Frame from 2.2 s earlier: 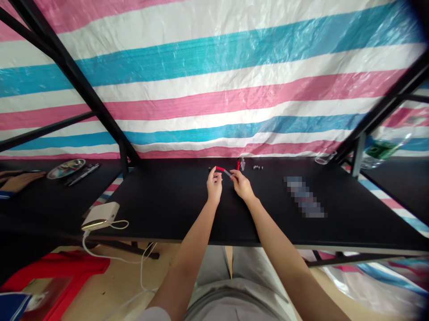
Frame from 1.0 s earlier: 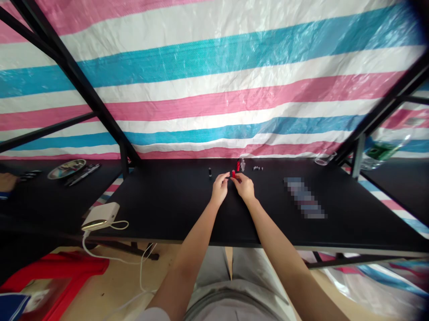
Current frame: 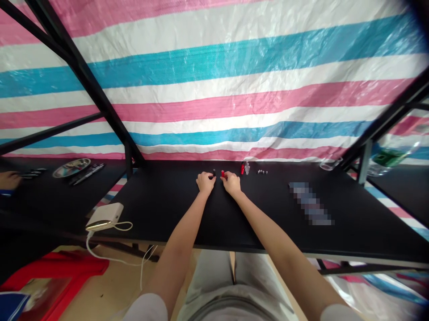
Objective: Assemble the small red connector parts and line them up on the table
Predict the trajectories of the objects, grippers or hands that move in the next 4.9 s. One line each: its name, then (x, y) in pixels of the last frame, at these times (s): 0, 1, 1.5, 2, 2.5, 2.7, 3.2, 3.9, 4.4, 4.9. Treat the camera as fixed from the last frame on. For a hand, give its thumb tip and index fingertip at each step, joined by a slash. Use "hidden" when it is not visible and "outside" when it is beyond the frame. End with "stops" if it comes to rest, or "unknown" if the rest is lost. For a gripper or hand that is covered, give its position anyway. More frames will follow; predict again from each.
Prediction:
red connector sleeve: hidden hidden (244, 168) (238, 173) (236, 179) (235, 178) (229, 174) (234, 178) (234, 183) (234, 174)
silver metal connector insert: hidden hidden hidden hidden hidden (247, 169) (236, 175) (239, 181) (236, 180) (234, 178)
left hand: (215, 177)/(214, 177) (220, 183)/(220, 184) (242, 179)/(244, 166) (238, 173)/(239, 173) (234, 181)/(232, 180) (233, 180)/(231, 179) (227, 177)/(224, 177) (232, 182)/(230, 175) (229, 181)/(228, 179) (222, 180)/(220, 177)
right hand: (222, 178)/(223, 178) (239, 175)/(238, 174) (251, 178)/(250, 175) (246, 179)/(245, 174) (241, 179)/(244, 173) (244, 177)/(243, 173) (242, 179)/(239, 177) (240, 182)/(238, 178) (235, 185)/(234, 182) (234, 179)/(235, 179)

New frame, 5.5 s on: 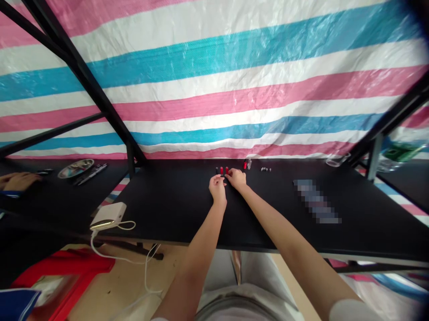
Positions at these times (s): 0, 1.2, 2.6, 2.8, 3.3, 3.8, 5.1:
red connector sleeve: (245, 166) (247, 169) (229, 175) (229, 175) (226, 174) (238, 180) (233, 170)
left hand: (222, 179)/(220, 176) (247, 170)/(248, 170) (227, 178)/(225, 177) (226, 178)/(224, 176) (226, 177)/(222, 171) (234, 181)/(236, 176) (224, 181)/(223, 177)
right hand: (226, 175)/(228, 175) (255, 177)/(254, 174) (243, 180)/(241, 175) (242, 181)/(240, 175) (241, 183)/(237, 177) (239, 183)/(238, 179) (245, 168)/(248, 170)

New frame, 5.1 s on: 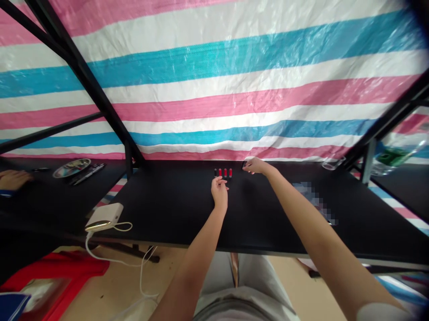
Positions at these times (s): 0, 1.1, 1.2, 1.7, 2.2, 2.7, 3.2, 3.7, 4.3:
black connector sleeve: hidden (244, 172) (244, 173) (241, 181) (237, 183) (234, 180) (240, 182) (241, 173) (239, 173)
left hand: (223, 183)/(222, 178) (227, 183)/(228, 179) (231, 183)/(231, 177) (239, 186)/(243, 180) (237, 185)/(238, 182) (232, 180)/(230, 179) (238, 183)/(235, 180) (225, 179)/(225, 178) (221, 180)/(222, 180)
right hand: (244, 169)/(246, 172) (245, 172)/(243, 170) (244, 174)/(242, 171) (241, 184)/(243, 175) (238, 186)/(236, 184) (241, 183)/(239, 179) (242, 185)/(239, 179) (240, 178)/(240, 177) (246, 177)/(246, 174)

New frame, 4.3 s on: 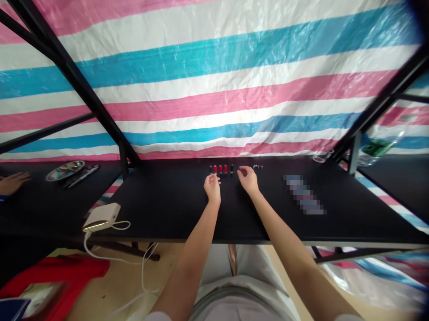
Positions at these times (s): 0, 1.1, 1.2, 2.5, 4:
black connector sleeve: (232, 168) (232, 168) (232, 168) hidden (226, 178)
right hand: (239, 172)/(239, 169) (244, 177)/(242, 174) (244, 177)/(242, 174) (237, 176)/(236, 175) (229, 181)/(231, 182)

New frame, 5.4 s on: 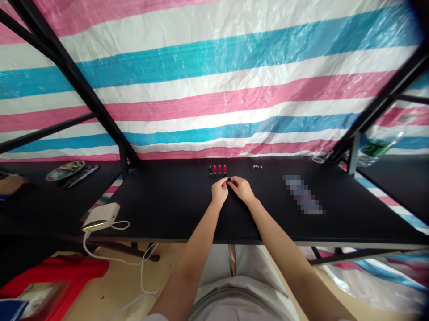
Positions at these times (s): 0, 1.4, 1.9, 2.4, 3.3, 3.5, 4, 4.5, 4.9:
red connector sleeve: (225, 169) (225, 169) (225, 169) (225, 171) (226, 175) (227, 175) (223, 174) (222, 175) (225, 178)
black connector sleeve: (229, 179) (237, 162) (237, 164) (237, 164) hidden hidden hidden hidden hidden
left hand: (227, 184)/(230, 177) (224, 182)/(228, 179) (225, 182)/(229, 177) (228, 176)/(225, 162) (223, 174)/(223, 173) (224, 174)/(225, 174) (226, 175)/(226, 175) (224, 175)/(223, 175) (226, 179)/(226, 177)
right hand: (230, 182)/(229, 182) (240, 166)/(239, 164) (239, 171)/(242, 166) (240, 175)/(239, 170) (230, 179)/(228, 176) stops

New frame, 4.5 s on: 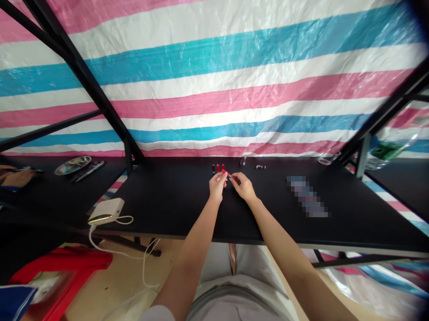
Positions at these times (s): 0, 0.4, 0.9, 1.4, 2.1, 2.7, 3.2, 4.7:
red connector sleeve: (225, 173) (227, 176) (234, 173) (241, 163) stops
silver metal connector insert: (230, 176) (231, 176) hidden hidden (244, 164) stops
right hand: (231, 179)/(230, 177) (233, 178)/(231, 176) (233, 174)/(233, 175) (240, 166)/(241, 167) (243, 169)/(244, 166) (242, 168)/(244, 166) (242, 169)/(247, 167) (242, 175)/(240, 176)

